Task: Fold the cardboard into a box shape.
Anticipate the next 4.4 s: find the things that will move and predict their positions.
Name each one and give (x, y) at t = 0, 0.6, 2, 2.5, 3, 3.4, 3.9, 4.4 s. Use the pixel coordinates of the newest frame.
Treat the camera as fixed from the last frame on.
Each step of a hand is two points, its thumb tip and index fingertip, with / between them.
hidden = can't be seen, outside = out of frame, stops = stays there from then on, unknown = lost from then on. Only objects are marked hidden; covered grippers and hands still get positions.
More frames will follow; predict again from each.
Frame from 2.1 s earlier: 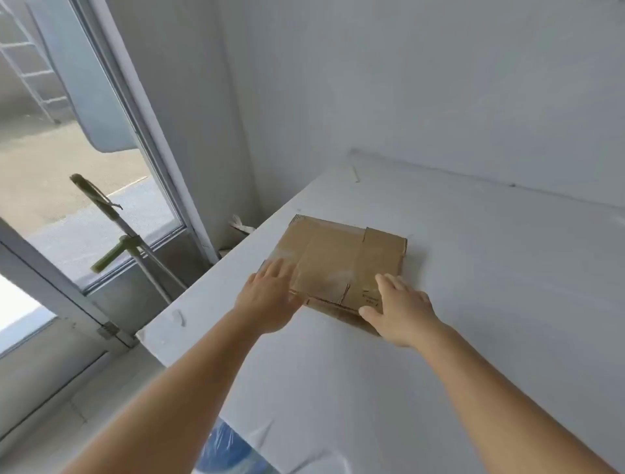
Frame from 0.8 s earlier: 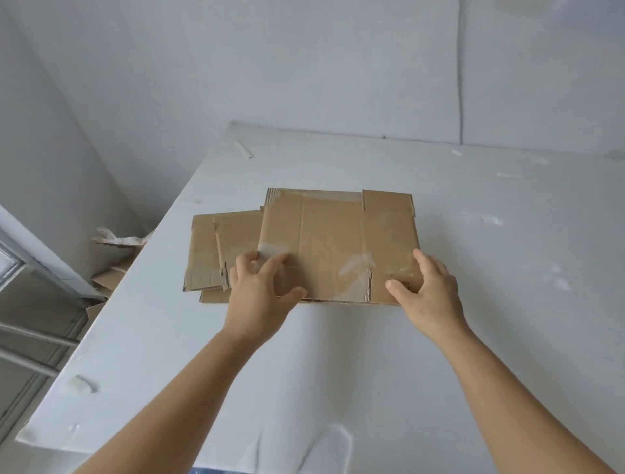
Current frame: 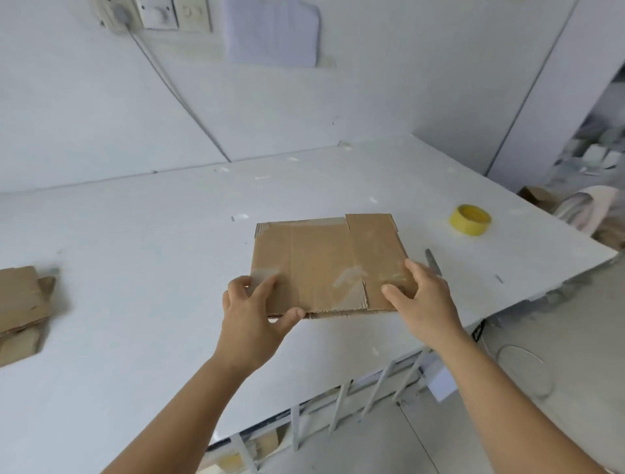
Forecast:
brown cardboard box: (329, 266) (425, 220) (418, 176) (423, 179) (409, 186) (412, 188) (424, 187) (427, 190)
left hand: (303, 310)/(278, 273) (398, 223)/(374, 215) (402, 183)/(387, 163) (398, 183)/(407, 178) (384, 183)/(379, 175) (385, 179)/(389, 152) (428, 186)/(414, 168) (428, 189)/(412, 170)
right hand: (385, 282)/(407, 255) (478, 225)/(484, 218) (443, 162)/(428, 160) (438, 179)/(436, 172) (421, 175)/(421, 164) (416, 174)/(407, 152) (429, 177)/(419, 167) (448, 183)/(444, 172)

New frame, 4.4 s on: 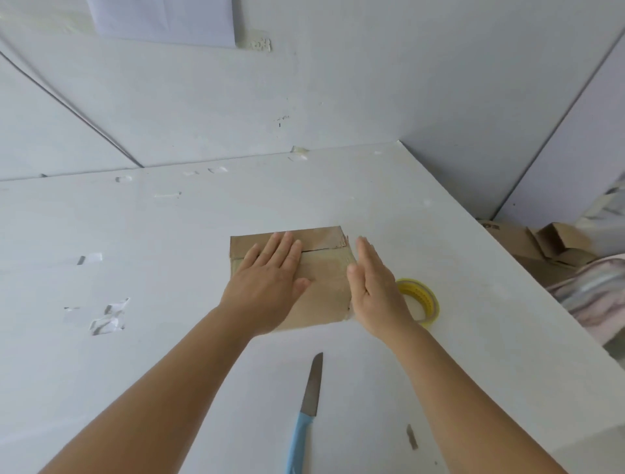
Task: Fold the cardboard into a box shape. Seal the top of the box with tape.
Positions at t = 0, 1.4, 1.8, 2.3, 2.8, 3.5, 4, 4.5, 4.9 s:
yellow tape roll: (414, 303) (309, 213) (303, 211) (307, 212) (303, 212) (300, 220) (280, 223) (267, 230) (266, 229)
left hand: (307, 273)/(297, 233) (277, 241)/(283, 222) (275, 233)/(277, 218) (271, 226)/(274, 230) (266, 229)/(270, 234) (262, 223)/(255, 236) (240, 232)/(239, 235) (219, 246)/(226, 241) (201, 254)/(206, 258)
right hand: (351, 263)/(358, 236) (300, 237)/(291, 218) (292, 238)/(291, 215) (296, 240)/(292, 222) (296, 243)/(287, 226) (318, 220)/(310, 186) (289, 225)/(291, 222) (270, 239)/(278, 232) (268, 236)/(275, 225)

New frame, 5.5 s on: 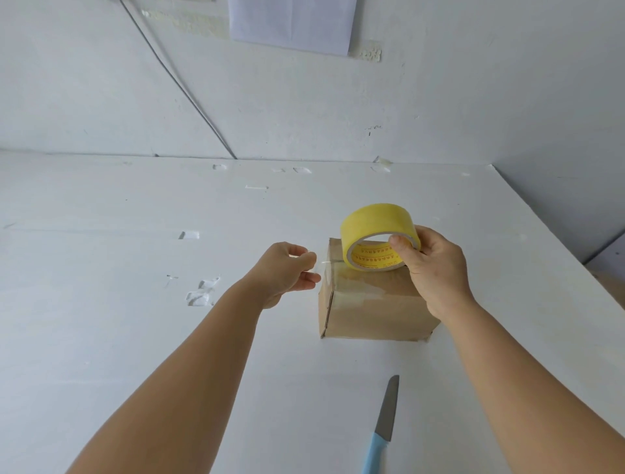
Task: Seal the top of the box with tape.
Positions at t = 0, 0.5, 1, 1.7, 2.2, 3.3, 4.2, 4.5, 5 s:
brown cardboard box: (376, 296) (376, 296) (379, 296) (388, 287) (389, 287) (388, 286) (373, 284) (333, 301) (296, 345)
yellow tape roll: (380, 237) (379, 237) (376, 236) (452, 237) (497, 266) (482, 286) (469, 300) (454, 284) (409, 300)
left hand: (314, 257)/(313, 258) (328, 277)/(319, 285) (381, 289)/(332, 251) (380, 295)/(348, 220) (384, 295)/(353, 219) (438, 295)/(405, 225) (466, 300)/(444, 231) (437, 307)/(418, 238) (370, 280)/(368, 263)
right hand: (388, 234)/(393, 230) (386, 236)/(390, 229) (384, 235)/(382, 238) (457, 194)/(449, 218) (466, 231)/(482, 249) (453, 252)/(464, 267) (447, 281)/(448, 286) (433, 267)/(436, 271) (396, 270)/(388, 285)

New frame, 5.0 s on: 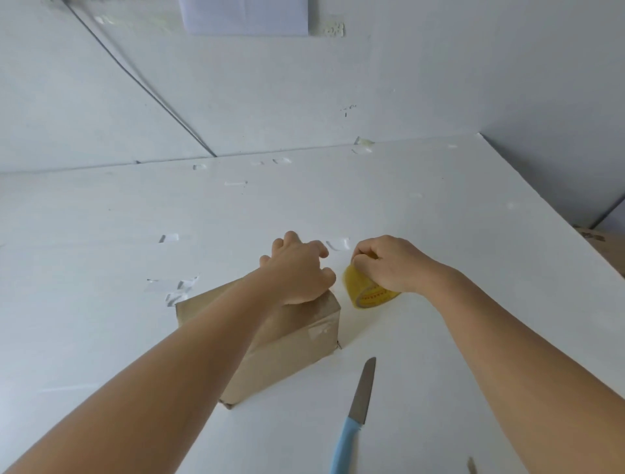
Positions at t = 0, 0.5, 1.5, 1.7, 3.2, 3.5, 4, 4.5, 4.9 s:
yellow tape roll: (371, 283) (365, 277) (376, 264) (374, 264) (375, 248) (375, 248) (373, 252) (350, 209) (345, 208)
knife with blue handle: (355, 420) (355, 420) (353, 452) (383, 432) (396, 351) (379, 355) stops
left hand: (328, 267)/(330, 250) (351, 273)/(359, 274) (356, 264)/(359, 265) (356, 265)/(358, 267) (358, 252)/(357, 252) (358, 252)/(359, 251) (358, 258)/(356, 257) (338, 225)/(341, 226) (334, 223)/(336, 223)
right hand: (356, 254)/(351, 270) (364, 244)/(359, 243) (349, 403)/(374, 367) (382, 395)/(385, 379) (388, 334)/(371, 297) (362, 294)/(360, 294) (332, 273)/(328, 282) (331, 280)/(327, 292) (349, 290)/(343, 290)

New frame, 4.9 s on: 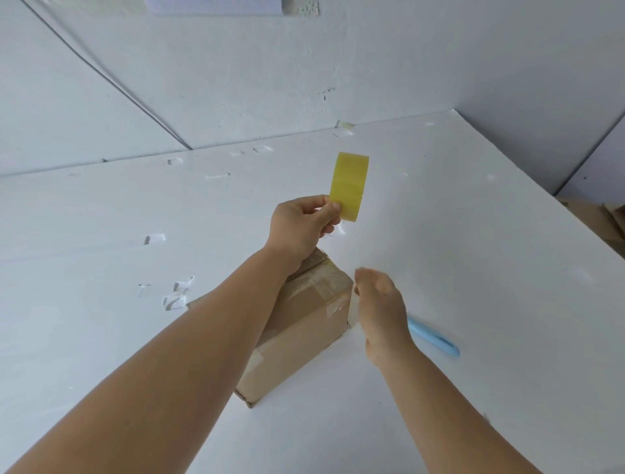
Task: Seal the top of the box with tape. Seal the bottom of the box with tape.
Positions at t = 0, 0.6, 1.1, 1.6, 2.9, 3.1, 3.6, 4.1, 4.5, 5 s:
brown cardboard box: (288, 324) (326, 348) (334, 342) (334, 342) (334, 342) (334, 342) (334, 342) (334, 342) (334, 342) (327, 345)
yellow tape roll: (349, 187) (312, 183) (357, 212) (368, 213) (390, 217) (409, 223) (404, 257) (397, 265) (394, 274) (394, 278)
left hand: (338, 203)/(341, 203) (307, 201)/(313, 209) (320, 241)/(333, 221) (329, 238)/(327, 240) (292, 230)/(282, 216) (278, 233)/(272, 219) (262, 257)/(263, 246) (267, 266)/(267, 258) (294, 267)/(282, 275) (315, 267)/(312, 265)
right hand: (359, 269)/(353, 270) (341, 244)/(322, 254) (391, 179)/(357, 186) (409, 193)/(389, 170) (405, 176)/(394, 180) (395, 191)/(396, 195) (381, 219)/(376, 231) (378, 231)/(374, 243) (374, 239)/(365, 250) (378, 242)/(368, 252)

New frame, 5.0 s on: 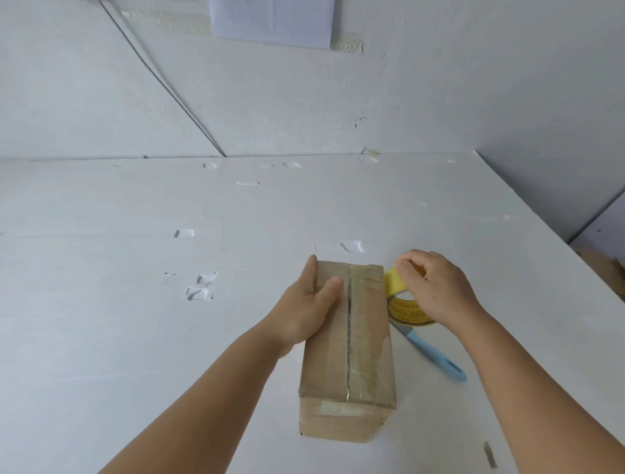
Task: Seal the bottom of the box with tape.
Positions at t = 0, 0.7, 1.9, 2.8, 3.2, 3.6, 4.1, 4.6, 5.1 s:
brown cardboard box: (347, 349) (345, 354) (356, 361) stops
yellow tape roll: (413, 296) (411, 297) (417, 311) (438, 300) (439, 296) (439, 294) (437, 293) (443, 288) (444, 285)
knife with blue handle: (418, 340) (418, 340) (418, 340) (416, 337) (428, 347) (471, 374) (463, 356) (438, 357) (464, 377)
left hand: (343, 275)/(342, 272) (401, 285)/(395, 262) (411, 292)/(400, 286) (417, 295)/(419, 292) (418, 293)/(419, 290) (421, 290)/(422, 287) stops
right hand: (401, 261)/(390, 269) (399, 261)/(390, 268) (426, 276)/(417, 283) (415, 341)/(413, 318) (432, 347)/(417, 318) (462, 364)/(441, 330) (463, 347)/(436, 294) (423, 360)/(412, 317) (403, 288)/(395, 296)

